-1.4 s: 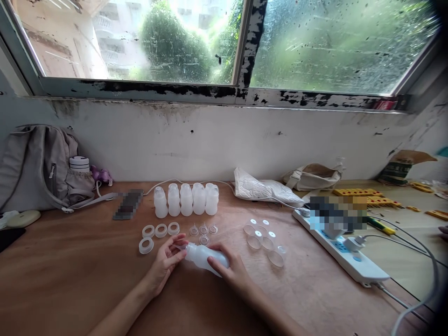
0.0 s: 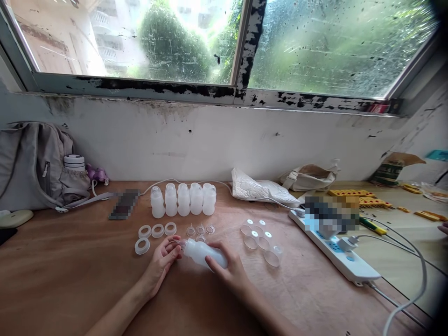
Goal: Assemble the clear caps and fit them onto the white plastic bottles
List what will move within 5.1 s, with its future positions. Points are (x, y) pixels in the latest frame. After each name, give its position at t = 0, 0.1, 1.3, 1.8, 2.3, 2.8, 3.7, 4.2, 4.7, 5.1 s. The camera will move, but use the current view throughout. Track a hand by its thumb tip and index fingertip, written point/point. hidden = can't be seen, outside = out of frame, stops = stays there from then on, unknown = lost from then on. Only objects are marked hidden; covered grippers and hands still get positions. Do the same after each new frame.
white plastic bottle: (207, 256) (207, 258) (205, 258) (207, 270) (210, 276) (201, 255) (189, 268) stops
screw ring with clear nipple: (188, 246) (187, 249) (187, 252) (187, 264) (187, 273) (184, 241) (187, 239) (191, 240) (203, 253) (203, 256)
clear dome cap: (273, 257) (273, 257) (273, 257) (273, 257) (273, 257) (273, 257) (273, 257) (274, 257) (242, 245) (217, 248)
left hand: (180, 247)/(180, 237) (179, 245)/(179, 239) (185, 256)/(185, 243) (193, 270)/(192, 257) (194, 286)/(193, 266) (189, 254)/(191, 246) (192, 262)/(189, 242) (189, 261)/(188, 245) (192, 272)/(192, 250) (191, 272)/(191, 254)
right hand: (209, 258)/(207, 248) (208, 260)/(206, 249) (211, 247)/(206, 251) (208, 250)/(207, 263) (209, 256)/(204, 269) (210, 246)/(204, 246) (195, 273)/(196, 250) (264, 251)/(264, 242) (246, 250)/(249, 237) (223, 252)/(224, 238)

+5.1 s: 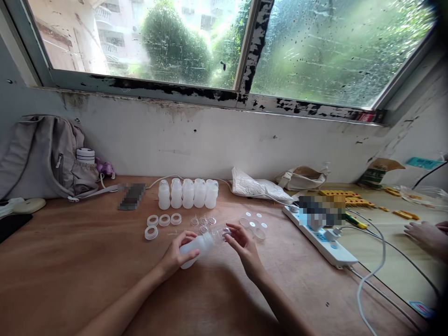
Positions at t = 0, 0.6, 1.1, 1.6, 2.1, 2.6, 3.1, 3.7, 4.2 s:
white plastic bottle: (194, 251) (194, 251) (195, 251) (199, 265) (199, 269) (198, 266) (203, 228) (224, 190) (221, 189)
screw ring with clear nipple: (208, 240) (211, 241) (211, 244) (218, 266) (218, 268) (216, 266) (216, 218) (226, 182) (223, 181)
clear dome cap: (221, 233) (217, 239) (218, 242) (227, 267) (225, 270) (224, 266) (223, 215) (228, 177) (224, 178)
left hand: (198, 252)/(197, 238) (199, 252)/(198, 239) (199, 254)/(199, 241) (204, 271)/(207, 256) (196, 251)/(202, 262) (197, 254)/(202, 258) (188, 234)/(187, 226) (185, 238)/(190, 234) (179, 233)/(183, 222)
right hand: (227, 235)/(227, 225) (224, 240)/(223, 232) (225, 238)/(223, 237) (224, 236)/(214, 252) (218, 242)/(214, 260) (211, 243)/(213, 255) (223, 214)/(220, 211) (225, 179)/(228, 175) (222, 181)/(225, 176)

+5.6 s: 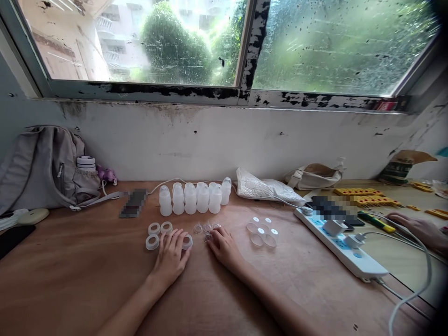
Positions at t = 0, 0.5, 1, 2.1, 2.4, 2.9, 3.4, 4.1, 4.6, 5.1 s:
white screw ring: (186, 242) (202, 254) (200, 256) (201, 257) (201, 256) (200, 258) stops
clear silicone nipple: (209, 236) (204, 253) (201, 253) (201, 257) stops
left hand: (187, 247)/(189, 235) (201, 264)/(202, 247) (199, 265)/(202, 245) (198, 259)/(199, 251) (198, 261)/(199, 250) (199, 259)/(198, 255) (201, 254)/(200, 258) (200, 254)/(198, 259) stops
right hand: (211, 242)/(208, 234) (212, 250)/(207, 242) (211, 264)/(202, 252) (201, 257)/(198, 253) (202, 258)/(199, 252) (202, 259)/(201, 258) (203, 253)/(200, 257) (202, 255)/(201, 259) (203, 255)/(202, 254) (202, 256)/(204, 259)

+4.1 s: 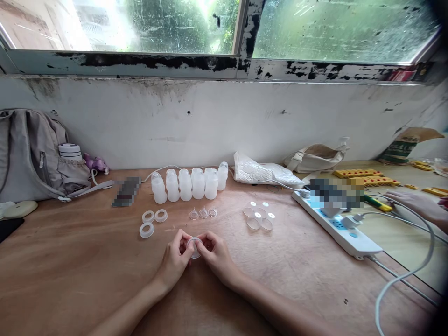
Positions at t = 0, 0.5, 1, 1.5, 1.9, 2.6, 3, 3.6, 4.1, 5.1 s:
white screw ring: (195, 247) (195, 243) (194, 246) (187, 245) (188, 244) (181, 238) (184, 237) (183, 236) (185, 231) (187, 229)
clear silicone nipple: (195, 247) (195, 244) (194, 246) (192, 242) (193, 242) (183, 235) (184, 235) (183, 234) (181, 230) (181, 229)
white plastic bottle: (209, 173) (209, 173) (209, 173) (209, 173) (209, 173) (209, 173) (208, 172) (206, 165) (209, 226) (208, 234)
left hand: (194, 240)/(192, 245) (194, 242)/(194, 239) (194, 244)/(193, 242) (190, 242)/(190, 238) (194, 245)/(193, 229) (185, 240)/(186, 232) (187, 239)/(189, 232) (185, 236)/(187, 230) (185, 231)/(184, 227) (182, 228)/(184, 225)
right hand: (196, 241)/(195, 245) (198, 241)/(197, 240) (197, 242)/(199, 245) (199, 237)/(196, 233) (199, 239)/(198, 240) (216, 170)/(214, 167) (207, 167)/(206, 163) (208, 158)/(209, 152) (211, 218)/(211, 203) (209, 242)/(208, 227)

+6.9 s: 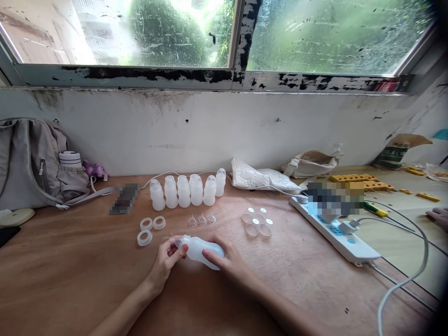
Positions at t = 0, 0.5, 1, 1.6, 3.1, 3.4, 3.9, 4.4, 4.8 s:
white screw ring: (185, 245) (184, 245) (178, 227) (193, 235) (203, 252) (203, 252) (197, 235) (227, 153) (207, 164)
clear silicone nipple: (178, 243) (177, 242) (178, 217) (196, 226) (209, 250) (209, 250) (203, 230) (234, 153) hidden
white plastic bottle: (204, 254) (203, 258) (180, 251) (184, 258) (185, 260) (186, 259) (182, 247) (212, 153) (205, 174)
clear dome cap: (251, 229) (251, 229) (251, 228) (223, 220) (211, 249) (211, 249) (205, 230) (236, 152) (209, 160)
left hand: (188, 245)/(190, 241) (186, 249)/(187, 238) (180, 240)/(183, 232) (188, 245)/(190, 235) (193, 259)/(189, 252) (193, 257)/(189, 252) (188, 251)/(183, 234) (178, 243)/(182, 237) (173, 238)/(178, 233)
right hand: (204, 252)/(206, 250) (206, 247)/(204, 252) (241, 215)/(239, 214) (232, 218)/(228, 214) (213, 245)/(213, 247) (212, 245)/(212, 247) (207, 231)/(202, 222) (234, 155)/(237, 145) (208, 163)/(206, 157)

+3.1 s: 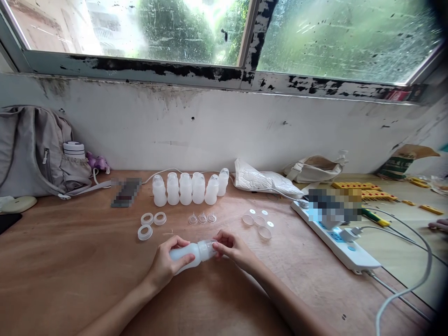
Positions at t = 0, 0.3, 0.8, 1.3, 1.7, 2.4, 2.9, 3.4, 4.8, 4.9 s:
white screw ring: (204, 250) (204, 250) (199, 232) (234, 152) (211, 163) (211, 171) stops
clear silicone nipple: (210, 248) (210, 248) (205, 228) (241, 152) hidden hidden hidden hidden hidden hidden
white plastic bottle: (186, 257) (186, 256) (184, 243) (218, 152) (208, 172) (209, 177) stops
clear dome cap: (212, 247) (212, 247) (207, 228) (243, 152) (213, 159) (212, 167) stops
white screw ring: (145, 232) (145, 232) (145, 232) (145, 232) (145, 232) (145, 232) (145, 232) (141, 232) (193, 244) (195, 245)
clear silicone nipple: (212, 217) (212, 217) (212, 217) (212, 217) (212, 217) (212, 217) (212, 217) (212, 217) (197, 244) (196, 245)
left hand: (194, 256)/(189, 248) (194, 254)/(189, 249) (189, 247)/(184, 231) (178, 240)/(183, 234) (174, 234)/(179, 229) (172, 234)/(177, 229) (170, 232)/(175, 228) (153, 227)/(159, 216) (196, 253)/(196, 234) (195, 253)/(195, 235)
right hand: (214, 244)/(213, 245) (213, 244)/(212, 245) (209, 229)/(204, 220) (241, 155)/(244, 144) (212, 162)/(210, 156) (211, 169)/(210, 168) (195, 168)/(196, 171) (206, 197)/(201, 192) (204, 251)/(198, 244) (206, 245)/(202, 238)

